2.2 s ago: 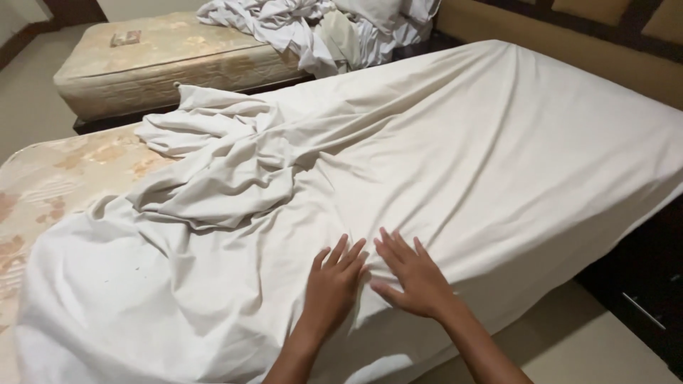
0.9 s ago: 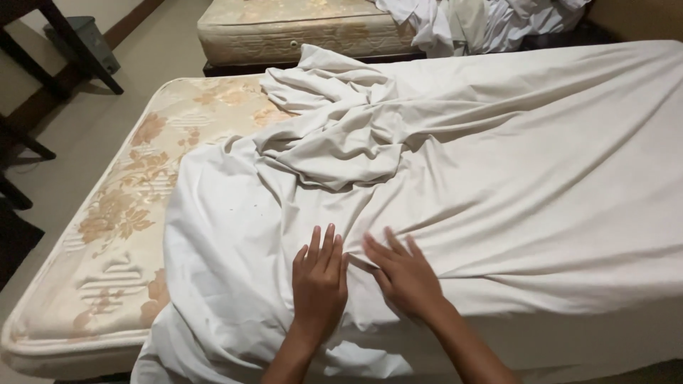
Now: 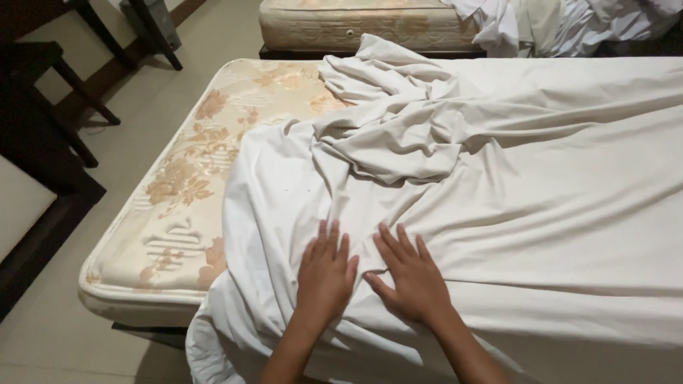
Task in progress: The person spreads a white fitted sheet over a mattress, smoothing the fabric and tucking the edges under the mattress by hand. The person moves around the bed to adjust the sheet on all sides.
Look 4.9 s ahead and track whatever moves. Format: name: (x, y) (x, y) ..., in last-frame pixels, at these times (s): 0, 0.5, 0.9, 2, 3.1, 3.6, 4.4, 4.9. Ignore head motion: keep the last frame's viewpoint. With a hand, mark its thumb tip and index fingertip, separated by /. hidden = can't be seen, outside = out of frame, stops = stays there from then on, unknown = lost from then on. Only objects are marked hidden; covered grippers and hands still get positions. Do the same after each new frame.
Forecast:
white bed sheet: (470, 197) (459, 204) (441, 208) (452, 175) (448, 208) (435, 163) (374, 122) (415, 95)
left hand: (357, 259)/(345, 234) (362, 282)/(350, 248) (357, 286)/(346, 252) (371, 282)/(362, 244) (379, 291)/(370, 252) (259, 268)/(259, 230) (202, 207)/(210, 177) (272, 192)/(285, 157)
right hand: (367, 277)/(376, 235) (373, 274)/(383, 230) (369, 279)/(377, 233) (380, 276)/(410, 230) (385, 285)/(415, 250) (338, 295)/(364, 257) (252, 222)/(264, 192) (323, 191)/(330, 168)

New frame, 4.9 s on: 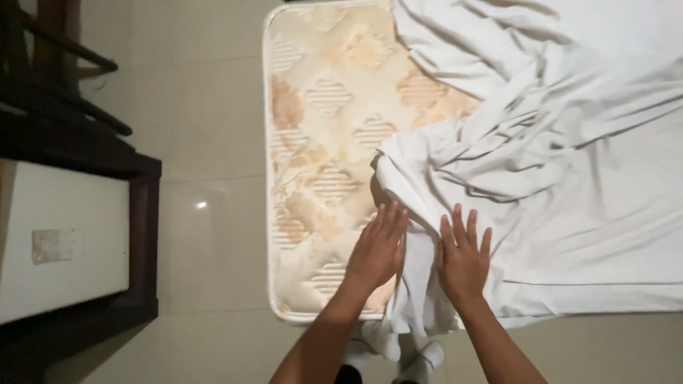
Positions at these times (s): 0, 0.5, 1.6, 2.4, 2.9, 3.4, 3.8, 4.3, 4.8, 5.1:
white bed sheet: (544, 160) (596, 149) (581, 165) (576, 175) (626, 140) outside outside outside outside outside
left hand: (398, 245)/(404, 210) (517, 243)/(524, 206) (446, 237)/(458, 216) (438, 219)/(444, 214) (430, 231)/(440, 220) (385, 296)/(397, 282) (331, 366)/(340, 352) (309, 367)/(326, 354) (315, 360)/(319, 345) outside
right hand: (440, 240)/(445, 217) (551, 249)/(559, 229) (473, 230)/(493, 201) (449, 234)/(469, 208) (461, 249)/(458, 222) (432, 316)/(434, 281) (391, 338)/(441, 287) (410, 365)/(466, 319) outside outside

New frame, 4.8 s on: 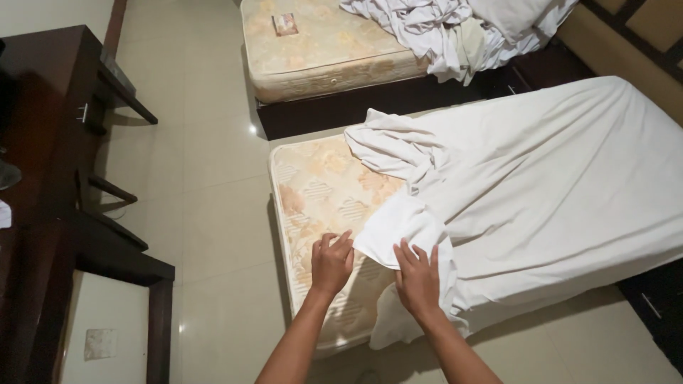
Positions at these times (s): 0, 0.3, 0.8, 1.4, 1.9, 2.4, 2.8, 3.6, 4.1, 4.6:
white bed sheet: (512, 203) (519, 211) (486, 221) (417, 212) (361, 204) (369, 203) (514, 209) stops
left hand: (351, 250)/(352, 243) (371, 281)/(369, 257) (326, 292)/(329, 282) (251, 277)/(252, 266) (199, 269)/(201, 259) (203, 273)/(209, 258) (217, 279)/(220, 255) (265, 275)/(272, 245) (281, 215)/(285, 186) (291, 142)/(294, 116)
right hand: (399, 270)/(397, 245) (381, 276)/(380, 250) (355, 306)/(361, 282) (303, 296)/(305, 278) (237, 282)/(238, 266) (239, 292)/(246, 269) (283, 304)/(295, 279) (362, 323)/(389, 298) (378, 263)/(404, 240) (385, 180)/(407, 157)

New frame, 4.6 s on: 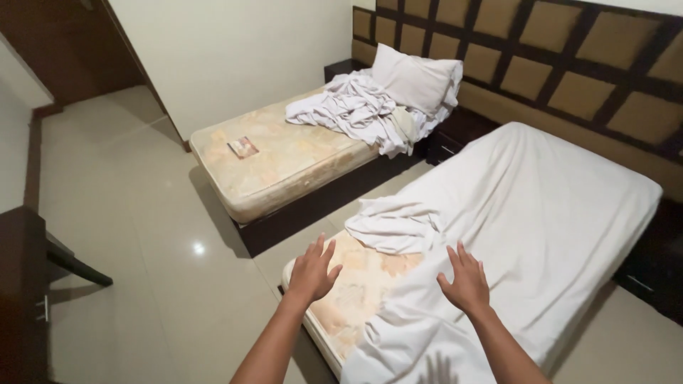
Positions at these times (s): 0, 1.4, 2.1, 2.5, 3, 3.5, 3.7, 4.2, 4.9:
left hand: (339, 267)/(332, 240) (257, 171)/(259, 154) (256, 140)/(260, 126) (273, 135)/(279, 121) (303, 120)/(311, 110) (322, 102)/(333, 92) (333, 100)/(343, 90) (372, 99)/(380, 93) (420, 112)/(429, 107)
right hand: (439, 274)/(450, 245) (342, 195)/(357, 178) (319, 157)/(332, 143) (330, 159)/(345, 146) (345, 148)/(361, 139) (352, 132)/(367, 125) (358, 124)/(374, 119) (384, 125)/(399, 120) (426, 133)/(441, 130)

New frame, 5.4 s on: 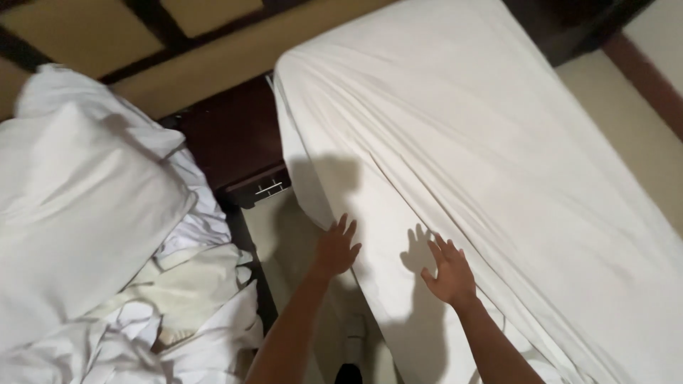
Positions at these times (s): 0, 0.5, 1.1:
white bed sheet: (480, 181) (480, 181) (439, 180)
left hand: (359, 246)/(353, 221) (360, 235)/(367, 212) (371, 212)/(374, 202)
right hand: (423, 271)/(430, 241) (388, 243)/(405, 219) (380, 237)/(393, 215)

